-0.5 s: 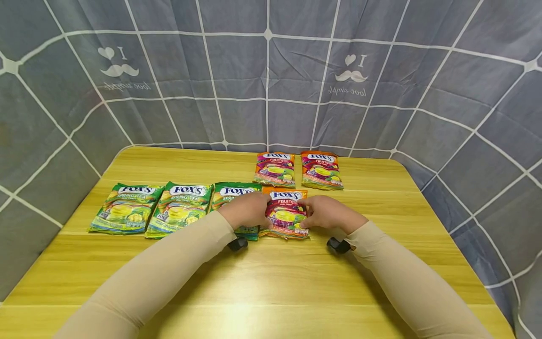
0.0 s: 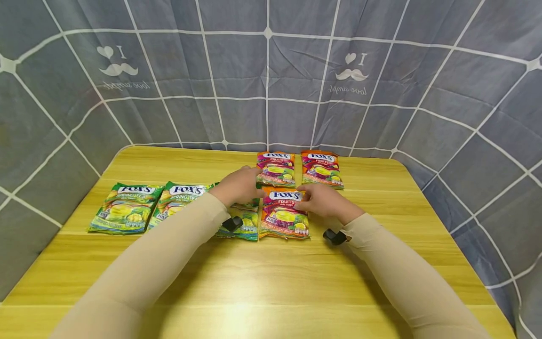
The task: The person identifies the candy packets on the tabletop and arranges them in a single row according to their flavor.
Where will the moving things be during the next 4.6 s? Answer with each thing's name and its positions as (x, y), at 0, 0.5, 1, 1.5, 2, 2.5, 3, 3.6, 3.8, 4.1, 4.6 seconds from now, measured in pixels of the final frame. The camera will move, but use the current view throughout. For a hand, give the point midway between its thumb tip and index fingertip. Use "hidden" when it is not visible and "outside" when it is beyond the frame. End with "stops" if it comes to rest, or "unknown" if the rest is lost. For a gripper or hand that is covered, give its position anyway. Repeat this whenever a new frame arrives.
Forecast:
orange Fox's Fruits candy packet: (275, 169) (275, 169) (276, 168) (276, 167) (279, 160) (294, 155) (313, 167) (329, 192) (332, 202) (333, 211) (335, 214)
left hand: (262, 182) (257, 165) (265, 170) (268, 171) (270, 160) (283, 153) (302, 157) (317, 183) (319, 194) (320, 203) (321, 212)
right hand: (292, 198) (289, 170) (281, 171) (281, 171) (283, 161) (297, 154) (319, 161) (336, 183) (339, 193) (340, 203) (340, 208)

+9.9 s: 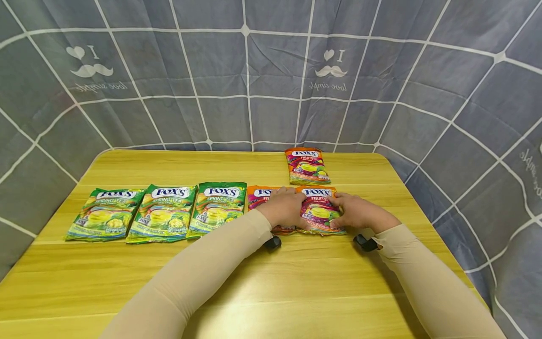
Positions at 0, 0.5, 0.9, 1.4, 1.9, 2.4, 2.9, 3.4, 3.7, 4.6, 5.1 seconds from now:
left hand: (307, 212) (306, 212) (306, 212) (306, 211) (306, 212) (306, 212) (306, 213) (306, 208) (299, 181) (295, 171) (297, 172)

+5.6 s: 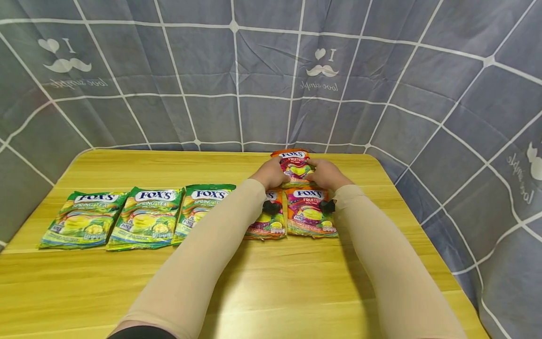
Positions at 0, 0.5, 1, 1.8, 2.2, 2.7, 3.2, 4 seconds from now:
red-orange Fox's Fruits candy packet: (294, 167) (304, 157) (341, 172) (362, 206) stops
left hand: (284, 167) (295, 159) (330, 173) (352, 210) (353, 213) stops
right hand: (302, 167) (315, 155) (351, 170) (371, 205) (370, 211) stops

